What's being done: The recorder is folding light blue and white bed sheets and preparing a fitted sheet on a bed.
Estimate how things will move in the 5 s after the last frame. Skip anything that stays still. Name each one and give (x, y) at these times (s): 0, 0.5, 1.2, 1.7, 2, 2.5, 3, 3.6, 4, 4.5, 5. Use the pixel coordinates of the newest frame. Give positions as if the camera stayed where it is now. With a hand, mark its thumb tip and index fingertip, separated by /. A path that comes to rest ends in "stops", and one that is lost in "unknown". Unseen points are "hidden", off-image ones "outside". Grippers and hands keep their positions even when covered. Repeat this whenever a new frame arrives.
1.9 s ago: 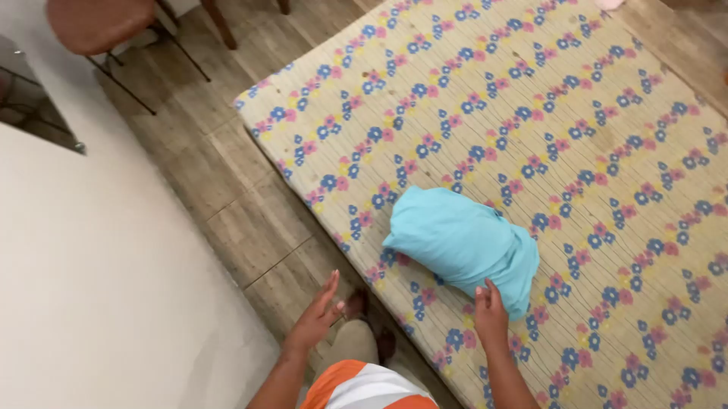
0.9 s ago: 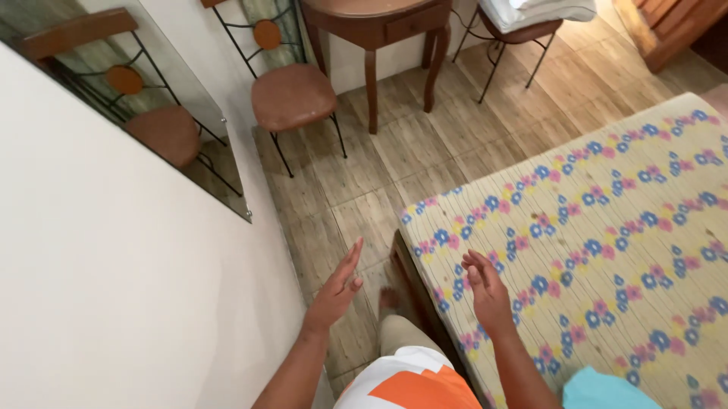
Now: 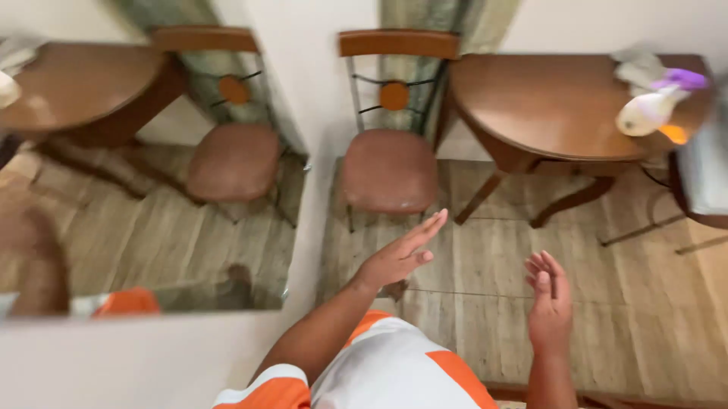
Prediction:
left hand: (433, 262)/(444, 223) (608, 186)/(630, 172) outside outside outside outside outside unknown
right hand: (542, 274)/(538, 256) (708, 258)/(715, 252) outside outside outside outside outside unknown

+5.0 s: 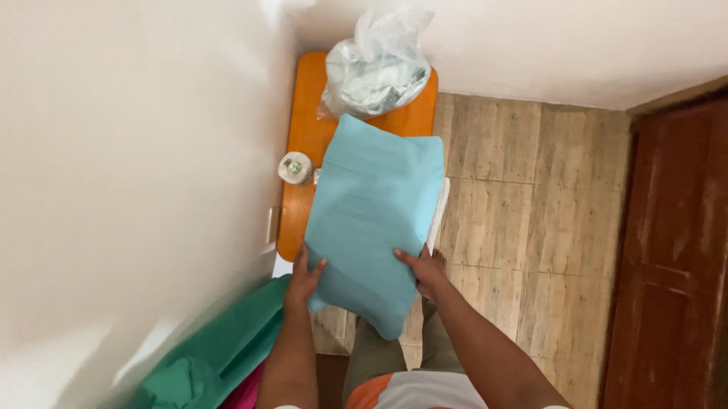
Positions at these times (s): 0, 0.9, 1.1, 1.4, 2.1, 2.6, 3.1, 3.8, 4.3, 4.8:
folded light blue flat sheet: (373, 218) (441, 218) (506, 243) (566, 291) outside outside outside outside outside outside
left hand: (327, 260)/(303, 240) (395, 243)/(393, 220) (422, 258)/(412, 254) (456, 282)/(438, 267) outside outside outside outside outside outside
right hand: (396, 250)/(410, 239) (569, 294)/(561, 254) (651, 333)/(637, 295) outside/(724, 364) outside outside outside outside outside outside

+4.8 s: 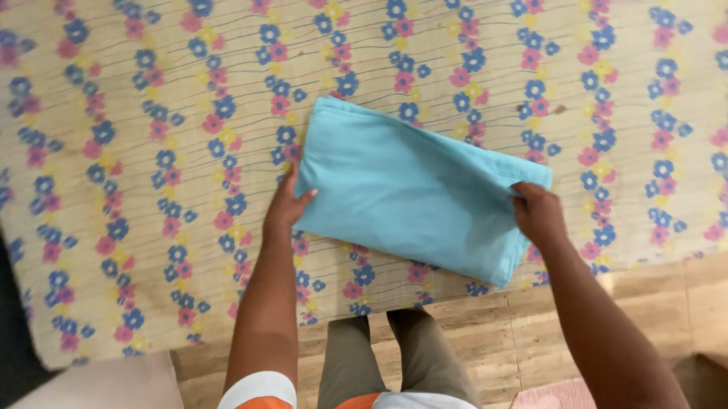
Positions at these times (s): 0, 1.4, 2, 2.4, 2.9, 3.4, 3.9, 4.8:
folded light blue flat sheet: (415, 191) (401, 215) (358, 224) (320, 214) (300, 209) stops
left hand: (314, 193)/(295, 160) (246, 321)/(249, 289) (168, 269)/(184, 267) (140, 284)/(133, 258) (300, 284)/(295, 256) (374, 281)/(363, 253) (604, 251)/(610, 214) outside
right hand: (515, 198)/(513, 189) (458, 342)/(445, 324) (333, 398)/(328, 376) (236, 382)/(225, 369) (435, 278)/(435, 261) (499, 258)/(494, 242) outside outside

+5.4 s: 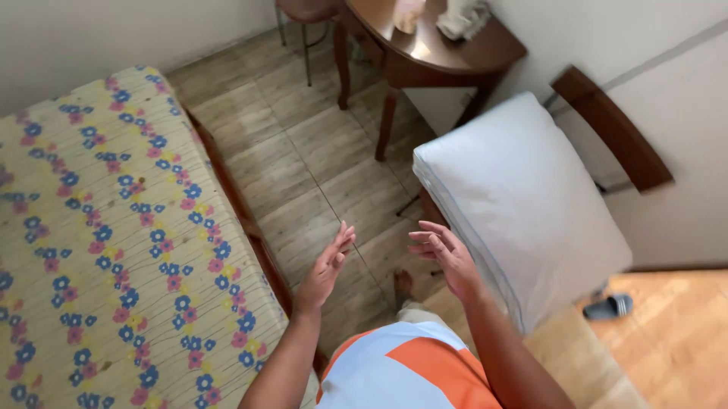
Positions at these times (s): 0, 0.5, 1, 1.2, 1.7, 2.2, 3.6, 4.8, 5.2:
left hand: (343, 258)/(344, 228) (293, 128)/(285, 115) outside outside outside outside outside outside outside/(5, 31)
right hand: (432, 236)/(420, 224) (360, 86)/(348, 90) outside outside outside outside outside outside outside

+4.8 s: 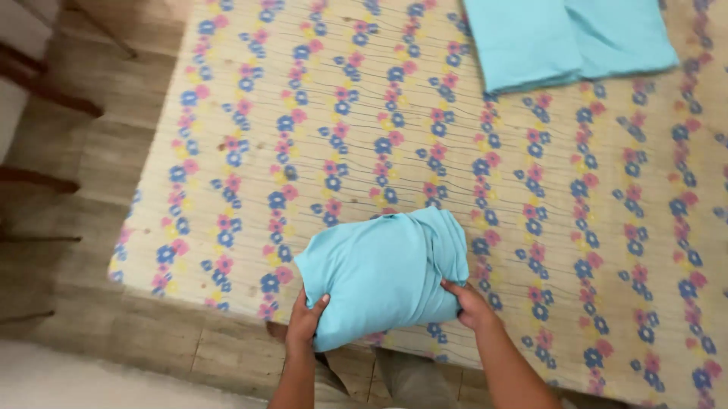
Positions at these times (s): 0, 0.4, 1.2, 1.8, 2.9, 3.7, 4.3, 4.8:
bundled light blue fitted sheet: (384, 273) (224, 302) outside outside outside outside outside outside
left hand: (327, 294)/(315, 278) (146, 365)/(138, 345) outside outside outside outside outside outside
right hand: (442, 280)/(438, 273) (285, 292)/(291, 274) outside/(14, 234) outside outside outside outside outside

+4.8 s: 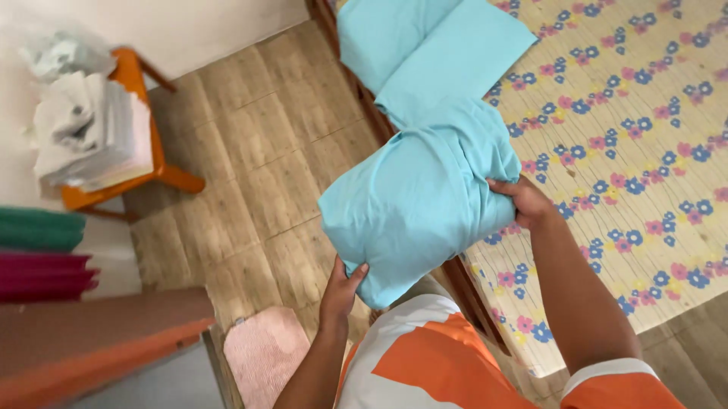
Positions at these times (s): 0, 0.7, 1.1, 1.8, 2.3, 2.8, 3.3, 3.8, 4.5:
bundled light blue fitted sheet: (419, 202) (450, 46) (464, 30) (465, 34) (467, 52) (472, 41) (500, 60) (499, 33) hidden
folded light blue flat sheet: (430, 51) (430, 51) (430, 51) (430, 51) (430, 51) (430, 51) (436, 66) (451, 59) (451, 70)
left hand: (367, 265)/(356, 242) (406, 99)/(401, 94) (425, 93)/(423, 95) (432, 47)/(434, 36) (419, 53)/(420, 39) (443, 18)/(442, 10) (476, 58)/(470, 65) (453, 36)/(454, 45) (397, 48)/(397, 55)
right hand: (490, 183)/(485, 170) (499, 14)/(499, 20) outside/(503, 5) (496, 33)/(502, 46) (511, 71)/(499, 86) (495, 80)/(485, 89) (514, 69)/(519, 74) (501, 31)/(521, 30) outside

